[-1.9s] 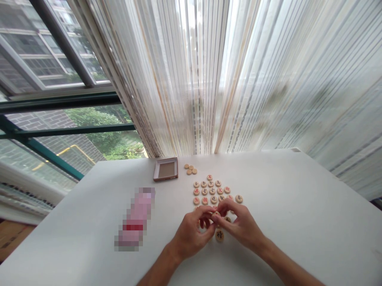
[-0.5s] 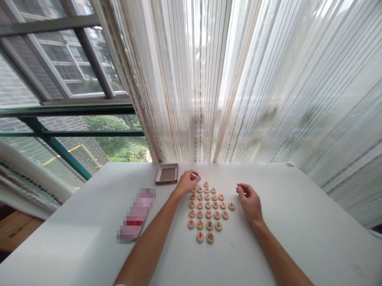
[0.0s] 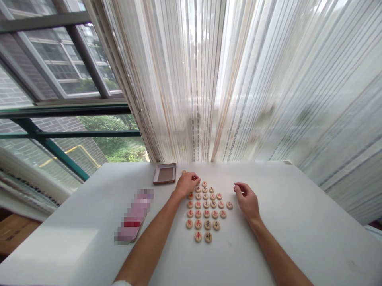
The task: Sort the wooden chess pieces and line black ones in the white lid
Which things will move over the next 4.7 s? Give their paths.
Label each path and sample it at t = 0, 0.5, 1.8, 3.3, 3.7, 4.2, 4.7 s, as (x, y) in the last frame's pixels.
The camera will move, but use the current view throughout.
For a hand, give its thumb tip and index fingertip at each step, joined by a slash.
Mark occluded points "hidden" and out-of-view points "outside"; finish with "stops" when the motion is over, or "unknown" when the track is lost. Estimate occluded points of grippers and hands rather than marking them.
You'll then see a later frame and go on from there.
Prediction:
wooden chess piece with black character: hidden hidden hidden hidden (186, 172) (207, 205) (210, 204)
left hand: (200, 179)/(200, 180) (199, 178)/(198, 179) (197, 176)/(197, 177) (187, 179)/(188, 181) (188, 174)/(189, 171) (210, 210)/(210, 204) (191, 197)/(199, 187)
right hand: (235, 185)/(235, 185) (235, 185)/(235, 185) (235, 185)/(234, 185) (235, 186)/(234, 185) (234, 187)/(233, 185) (214, 212)/(207, 204) (214, 210)/(208, 205)

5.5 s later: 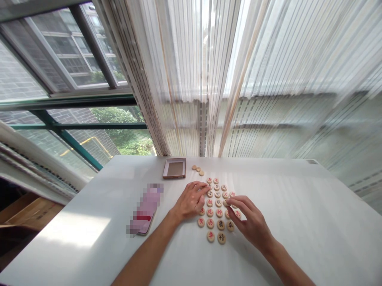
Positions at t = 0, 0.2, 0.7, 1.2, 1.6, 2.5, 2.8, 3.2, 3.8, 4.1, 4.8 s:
wooden chess piece with black character: (226, 203) (226, 203) (226, 203) (225, 203) (225, 203) (225, 204) (226, 203) (225, 204) (217, 212) stops
left hand: (203, 197)/(212, 188) (203, 197)/(212, 188) (198, 192)/(204, 184) (194, 196)/(204, 189) (193, 200)/(204, 194) (198, 200)/(203, 191) (200, 216)/(199, 189) (200, 219)/(200, 191) (215, 214)/(214, 207) stops
right hand: (230, 209)/(225, 203) (231, 209)/(226, 202) (231, 208)/(226, 202) (230, 208)/(226, 202) (230, 207)/(227, 202) (231, 207)/(227, 201) (231, 206)/(228, 201) (231, 207)/(227, 201) (225, 217)/(217, 214) (223, 220)/(214, 215) (220, 221)/(216, 211)

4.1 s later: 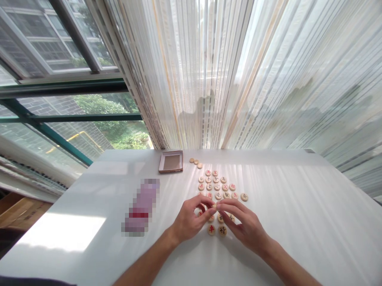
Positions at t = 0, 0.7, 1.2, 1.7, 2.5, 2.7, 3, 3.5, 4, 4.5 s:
left hand: (215, 210)/(216, 206) (214, 210)/(215, 204) (217, 213)/(216, 202) (216, 212)/(217, 200) (217, 215)/(219, 204) (218, 218)/(221, 207) (218, 218)/(222, 209) (216, 213)/(216, 201) stops
right hand: (225, 214)/(216, 209) (222, 214)/(217, 205) (223, 212)/(218, 202) (223, 212)/(217, 201) (222, 211)/(220, 207) (220, 212)/(223, 211) (222, 208)/(222, 212) (222, 211)/(218, 203) (220, 214)/(217, 206) (217, 222)/(216, 213)

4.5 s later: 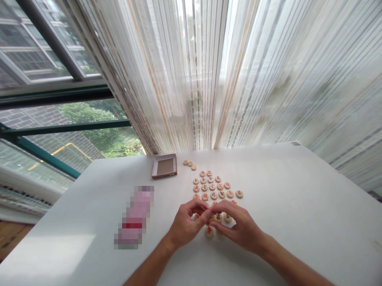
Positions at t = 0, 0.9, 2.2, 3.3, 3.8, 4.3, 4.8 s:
left hand: (211, 212)/(210, 211) (212, 216)/(212, 204) (211, 214)/(212, 202) (207, 208)/(209, 207) (209, 212)/(209, 204) (212, 215)/(212, 204) (216, 222)/(217, 209)
right hand: (213, 222)/(211, 214) (219, 210)/(215, 206) (217, 211)/(213, 205) (216, 215)/(212, 208) (217, 213)/(212, 206) (219, 210)/(214, 206) (215, 213)/(218, 213)

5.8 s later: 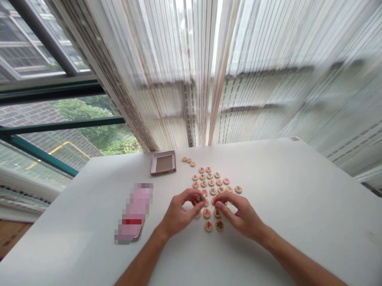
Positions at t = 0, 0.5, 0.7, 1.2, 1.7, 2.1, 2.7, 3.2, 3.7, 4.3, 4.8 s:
wooden chess piece with black character: (202, 199) (184, 188) (186, 190) (188, 194) stops
wooden chess piece with black character: (193, 164) (193, 164) (193, 164) (193, 164) (193, 164) (193, 164) (193, 164) (193, 163) (216, 176) (213, 201) (212, 201)
left hand: (203, 203)/(203, 195) (186, 184)/(184, 182) (186, 187)/(186, 187) (189, 188)/(188, 189) (190, 197)/(190, 190) (190, 197)/(190, 189) (187, 168)/(190, 164) (196, 165)/(197, 164) (215, 178)/(218, 173) (210, 203)/(210, 198) (210, 205)/(209, 199)
right hand: (217, 203)/(214, 204) (227, 188)/(224, 186) (230, 186)/(227, 184) (227, 189)/(225, 187) (229, 186)/(226, 185) (251, 165)/(248, 166) (245, 167)/(244, 168) (245, 167)/(243, 168) (236, 183)/(232, 176) (218, 207)/(212, 199) (216, 207)/(214, 199)

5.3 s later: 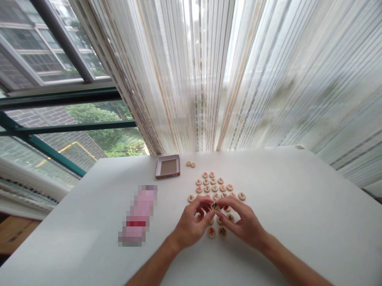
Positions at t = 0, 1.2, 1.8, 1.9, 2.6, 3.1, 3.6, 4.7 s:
right hand: (220, 213)/(216, 205) (223, 211)/(219, 207) (221, 214)/(218, 206) (221, 213)/(218, 206) (222, 212)/(221, 209) (220, 209)/(222, 212) (223, 209)/(220, 209) (217, 219)/(214, 212)

